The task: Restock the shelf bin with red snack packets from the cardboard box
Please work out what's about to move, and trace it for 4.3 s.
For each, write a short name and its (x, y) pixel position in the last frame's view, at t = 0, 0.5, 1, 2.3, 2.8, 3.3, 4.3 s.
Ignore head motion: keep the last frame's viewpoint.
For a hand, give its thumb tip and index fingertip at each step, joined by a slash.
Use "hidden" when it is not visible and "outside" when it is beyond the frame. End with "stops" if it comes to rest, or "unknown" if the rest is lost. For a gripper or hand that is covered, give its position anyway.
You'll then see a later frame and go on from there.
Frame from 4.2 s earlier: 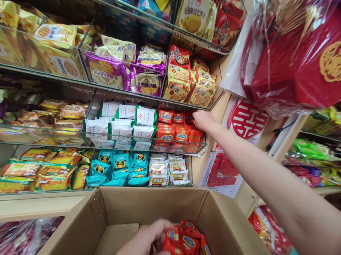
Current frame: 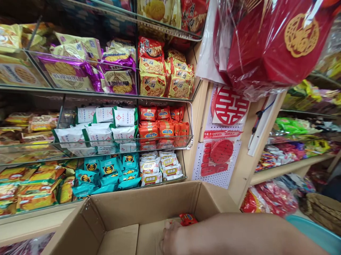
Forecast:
red snack packet: hidden hidden (153, 202) (166, 112) (162, 115) stops
red snack packet: hidden hidden hidden (160, 247) hidden hidden (147, 199)

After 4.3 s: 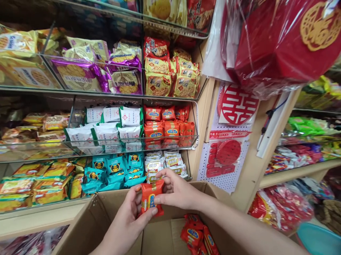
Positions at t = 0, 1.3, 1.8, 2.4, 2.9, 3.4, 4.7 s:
red snack packet: (152, 198) (167, 114) (170, 115) stops
red snack packet: hidden hidden hidden (149, 217) (156, 188) (143, 191) (190, 117)
right hand: (155, 204)/(155, 183) (171, 115)/(167, 107) (160, 148)/(155, 148) (151, 203)/(146, 199) (157, 194)/(153, 188) (152, 214)/(150, 186) (194, 114)/(194, 113)

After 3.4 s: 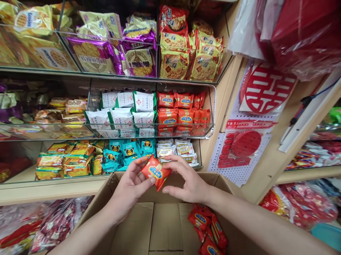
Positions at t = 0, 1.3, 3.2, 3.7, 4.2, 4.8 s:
red snack packet: (156, 172) (206, 102) stops
left hand: (156, 175)/(149, 158) (164, 188)/(164, 173) unknown
right hand: (165, 193)/(163, 168) (212, 99)/(211, 98) (178, 207)/(177, 203) (187, 222)/(183, 212) (182, 215)/(176, 204) (169, 184)/(167, 168)

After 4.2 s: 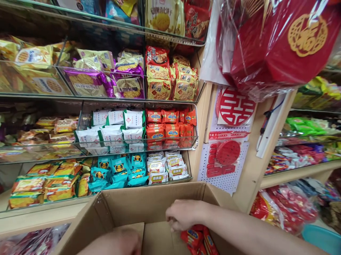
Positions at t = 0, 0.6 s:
right hand: (174, 232)/(168, 221) (158, 199)/(157, 182)

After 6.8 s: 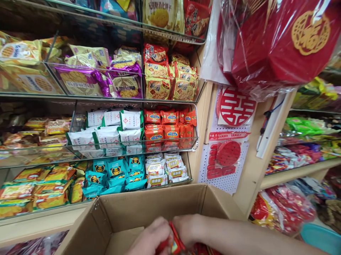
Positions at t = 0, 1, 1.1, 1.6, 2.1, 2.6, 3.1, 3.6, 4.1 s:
red snack packet: (176, 239) (164, 192) (167, 181) (185, 117) stops
red snack packet: hidden (152, 217) (153, 213) (160, 225) (162, 233) (161, 222) (146, 196) (149, 197) (145, 197)
right hand: (185, 252)/(181, 247) (165, 198)/(167, 189) (170, 183)/(171, 175) (184, 115)/(184, 110) (185, 126)/(186, 123) (182, 123)/(179, 120) (152, 208)/(149, 196) (168, 194)/(157, 190) (157, 208)/(159, 196)

